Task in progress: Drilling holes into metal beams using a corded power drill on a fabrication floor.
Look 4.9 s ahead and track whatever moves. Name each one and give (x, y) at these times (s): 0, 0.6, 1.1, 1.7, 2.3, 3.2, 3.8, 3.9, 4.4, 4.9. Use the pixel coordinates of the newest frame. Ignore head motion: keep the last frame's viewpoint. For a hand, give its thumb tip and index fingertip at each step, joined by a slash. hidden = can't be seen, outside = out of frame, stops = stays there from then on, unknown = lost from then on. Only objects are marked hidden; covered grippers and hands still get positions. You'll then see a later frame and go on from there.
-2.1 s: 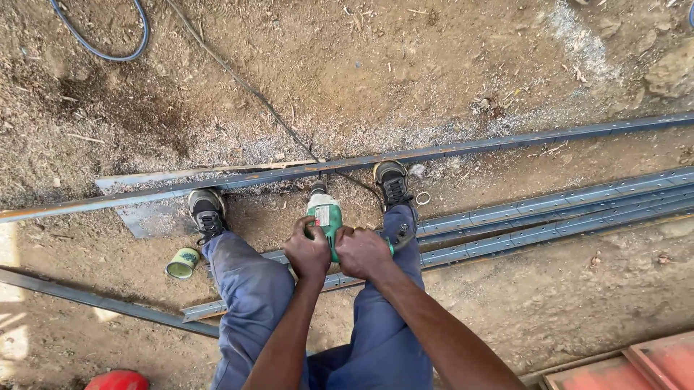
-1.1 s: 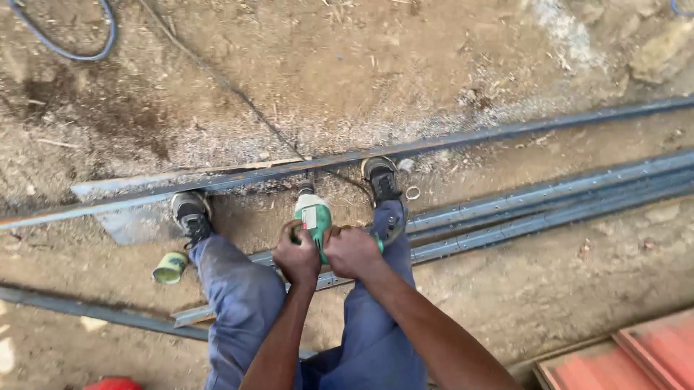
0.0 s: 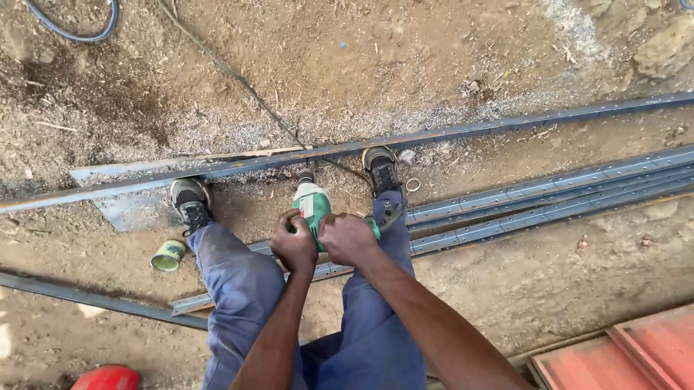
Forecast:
green corded power drill: (312, 209) (311, 211) (316, 214) (306, 265) (253, 306) (299, 291) (265, 284) (263, 280) (278, 280) (294, 239)
left hand: (294, 224)/(299, 214) (298, 224)/(302, 216) (303, 230)/(303, 223) (273, 249)/(282, 254) (228, 267)/(244, 267) (280, 266)/(276, 279) (242, 257)/(253, 251) (240, 255)/(251, 251) (246, 248)/(254, 246) (278, 203)/(289, 210)
right hand: (331, 236)/(332, 227) (338, 238)/(334, 223) (341, 236)/(341, 230) (335, 301)/(338, 276) (301, 279)/(311, 261) (375, 211)/(379, 217) (371, 220)/(375, 223) (367, 220)/(369, 227) (313, 316)/(319, 279) (309, 273)/(321, 240)

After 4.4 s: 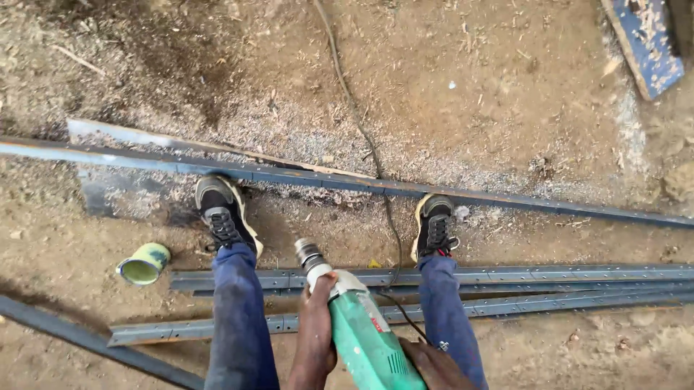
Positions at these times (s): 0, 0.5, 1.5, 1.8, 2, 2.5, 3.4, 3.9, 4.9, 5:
green corded power drill: (358, 328) (370, 275) (359, 255) (365, 255) (363, 248) (351, 247) (364, 244) (370, 244) stops
left hand: (334, 275)/(335, 275) (365, 226)/(370, 237) (351, 257)/(340, 244) (352, 266)/(355, 251) (341, 267)/(351, 254) (326, 263)/(339, 255) (341, 249)/(348, 246) (370, 261)/(370, 259) (364, 253)/(371, 247) (362, 254)/(370, 250)
right hand: (399, 387)/(399, 335) (378, 322)/(400, 284) (369, 309)/(381, 265) (387, 298)/(387, 268) (377, 297)/(384, 267) (354, 310)/(368, 267) (371, 299)/(384, 263) (366, 297)/(375, 264) (370, 289)/(380, 260) (375, 288)/(382, 260)

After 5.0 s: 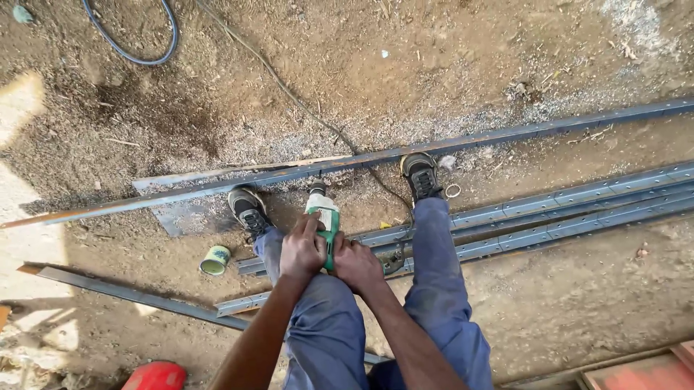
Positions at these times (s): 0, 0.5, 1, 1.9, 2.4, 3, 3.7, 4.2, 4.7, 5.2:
left hand: (316, 235)/(323, 231) (309, 238)/(317, 217) (311, 231)/(321, 212) (319, 231)/(327, 211) (312, 228)/(319, 217) (309, 227)/(318, 215) (312, 227)/(320, 219) (310, 226)/(319, 212) (310, 226)/(319, 221) (310, 228)/(320, 211)
right hand: (338, 256)/(342, 234) (349, 265)/(343, 249) (349, 268)/(344, 251) (350, 268)/(343, 252) (343, 267)/(337, 253) (342, 264)/(338, 254) (344, 267)/(339, 252) (346, 266)/(340, 251) stops

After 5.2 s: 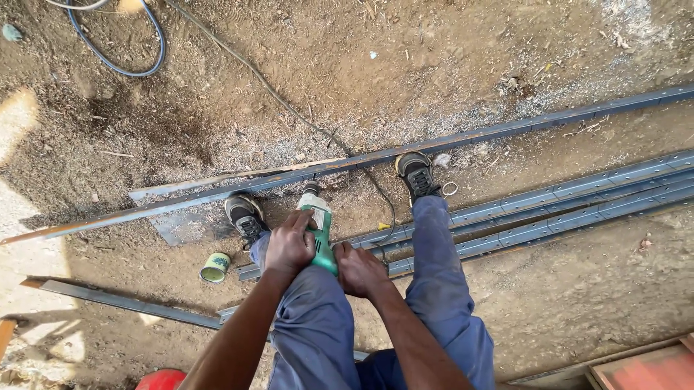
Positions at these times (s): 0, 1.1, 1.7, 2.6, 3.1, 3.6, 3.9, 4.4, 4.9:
green corded power drill: (317, 226) (316, 228) (324, 277) (298, 249) (297, 247) (295, 250) (294, 247) (297, 236) (283, 236)
left hand: (303, 233)/(313, 216) (303, 231)/(312, 228) (316, 251)/(334, 254) (289, 232)/(302, 233) (285, 232)/(288, 230) (281, 240)/(278, 235) (278, 253)/(279, 246) (289, 239)/(291, 235) (265, 241)/(273, 243)
right hand: (344, 270)/(339, 256) (346, 262)/(342, 252) (347, 330)/(345, 298) (320, 287)/(328, 259) (319, 288)/(327, 255) (322, 288)/(328, 260) (322, 288)/(328, 263) (323, 274)/(327, 244) (311, 272)/(311, 251)

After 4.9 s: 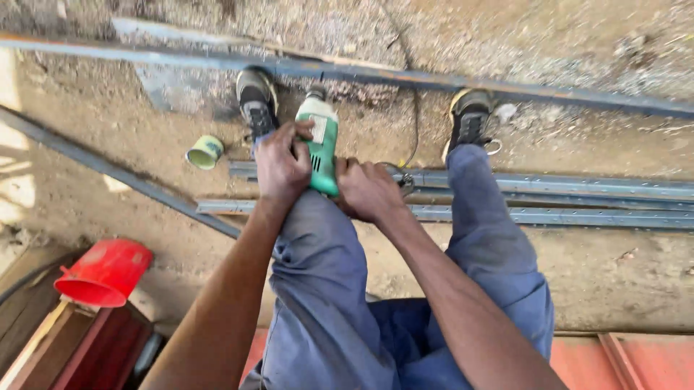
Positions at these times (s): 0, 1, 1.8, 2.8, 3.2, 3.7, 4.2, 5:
green corded power drill: (319, 141) (309, 148) (292, 138) (308, 131) stops
left hand: (300, 140)/(310, 146) (289, 145)/(302, 150) (273, 138)/(283, 138) (294, 128)/(300, 133) (297, 126)/(303, 129) (300, 129)/(306, 129) (304, 124)/(310, 122) (306, 124)/(311, 117)
right hand: (337, 193)/(342, 169) (336, 197)/(337, 174) (319, 190)/(317, 176) (323, 185)/(320, 173) (321, 186)/(318, 173) stops

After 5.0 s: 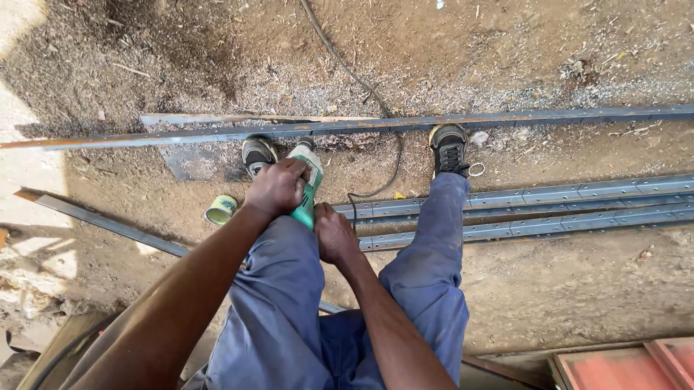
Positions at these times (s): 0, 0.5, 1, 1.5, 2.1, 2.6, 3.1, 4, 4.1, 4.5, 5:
green corded power drill: (307, 183) (305, 181) (306, 182) (307, 181) (307, 182) (307, 184) (306, 186) (304, 190) (303, 189) (302, 197) (318, 235)
left hand: (301, 179)/(304, 173) (300, 180)/(303, 173) (302, 183)/(305, 172) (303, 179)/(308, 171) (300, 178)/(304, 173) (295, 181)/(299, 179) (293, 181)/(299, 181) (322, 187)/(286, 177) (322, 186)/(286, 179) (318, 203)/(284, 189) (335, 243)/(289, 223)
right hand: (317, 229)/(317, 217) (314, 229)/(315, 219) (317, 229)/(317, 216) (317, 228)/(318, 214) (321, 227)/(320, 215) (319, 228)/(320, 215) (324, 226)/(322, 216) (325, 227)/(324, 216) (327, 219)/(326, 208) (320, 239)/(321, 225) (337, 290)/(348, 263)

